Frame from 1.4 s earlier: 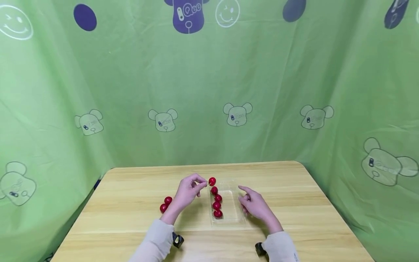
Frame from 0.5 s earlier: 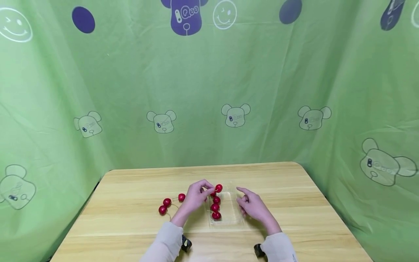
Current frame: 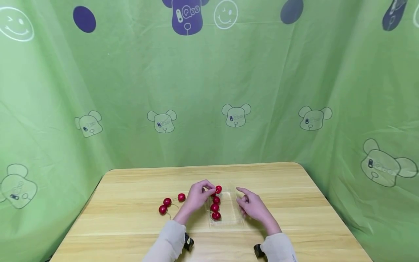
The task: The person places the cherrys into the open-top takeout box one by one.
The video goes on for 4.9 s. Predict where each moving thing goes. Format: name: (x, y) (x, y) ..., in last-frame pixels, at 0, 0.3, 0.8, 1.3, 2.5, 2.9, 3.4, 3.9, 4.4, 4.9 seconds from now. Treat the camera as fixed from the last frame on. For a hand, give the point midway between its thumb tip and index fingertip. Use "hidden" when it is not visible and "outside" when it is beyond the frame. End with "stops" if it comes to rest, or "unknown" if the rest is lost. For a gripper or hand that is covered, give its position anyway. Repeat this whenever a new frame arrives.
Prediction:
left hand: (225, 189) (226, 188) (226, 189) (226, 189) (214, 187) (203, 187) (190, 189) (186, 193) (188, 197) (187, 198)

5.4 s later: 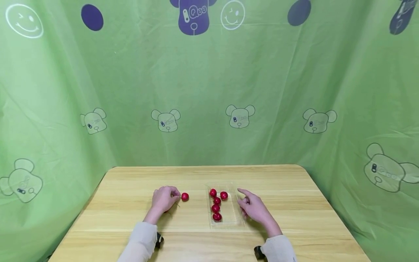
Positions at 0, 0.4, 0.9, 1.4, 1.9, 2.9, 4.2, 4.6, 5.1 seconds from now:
red cherry: (185, 197) (185, 196) (185, 194) (188, 191) (192, 188) (201, 189) (208, 189) (211, 188) (216, 190)
left hand: (191, 195) (191, 193) (192, 191) (194, 188) (198, 186) (207, 185) (214, 185) (217, 185) (221, 187)

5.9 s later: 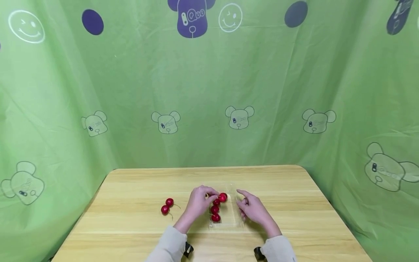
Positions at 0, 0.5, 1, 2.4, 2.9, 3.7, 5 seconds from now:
left hand: (229, 194) (231, 197) (230, 200) (225, 196) (209, 196) (187, 209) (185, 215)

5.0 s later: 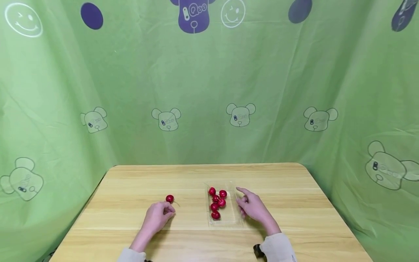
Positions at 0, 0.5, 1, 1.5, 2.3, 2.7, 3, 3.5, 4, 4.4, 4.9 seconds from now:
red cherry: hidden hidden hidden (173, 212) (180, 208) (185, 205) (188, 203) (196, 199) (204, 198) (209, 201) (215, 203)
left hand: (185, 212) (183, 209) (183, 206) (185, 204) (191, 201) (195, 198) (198, 196) (206, 192) (213, 191) (219, 193) (224, 195)

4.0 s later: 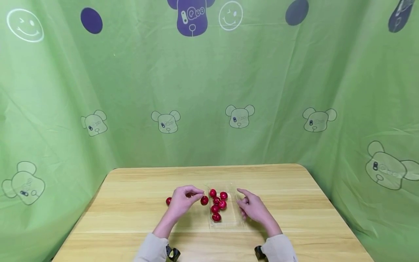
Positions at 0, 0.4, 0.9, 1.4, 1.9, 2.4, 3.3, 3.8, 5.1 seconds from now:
red cherry: (204, 200) (210, 202) (215, 205) (218, 208) (219, 211) stops
left hand: (214, 193) (219, 195) (224, 197) (229, 202) (231, 204) (231, 205) (229, 204) (221, 198) (191, 209)

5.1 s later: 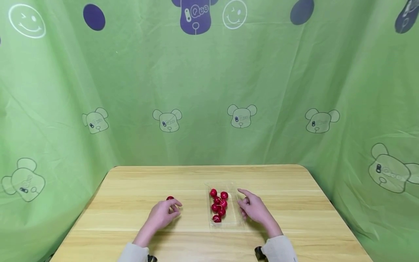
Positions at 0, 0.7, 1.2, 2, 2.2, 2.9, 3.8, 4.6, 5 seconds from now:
red cherry: (170, 199) (170, 199) (170, 199) (171, 199) (170, 200) (168, 198) (171, 198) (177, 196) (182, 195)
left hand: (192, 208) (192, 211) (186, 211) (185, 208) (183, 208) (179, 206) (178, 199) (180, 195) (184, 194)

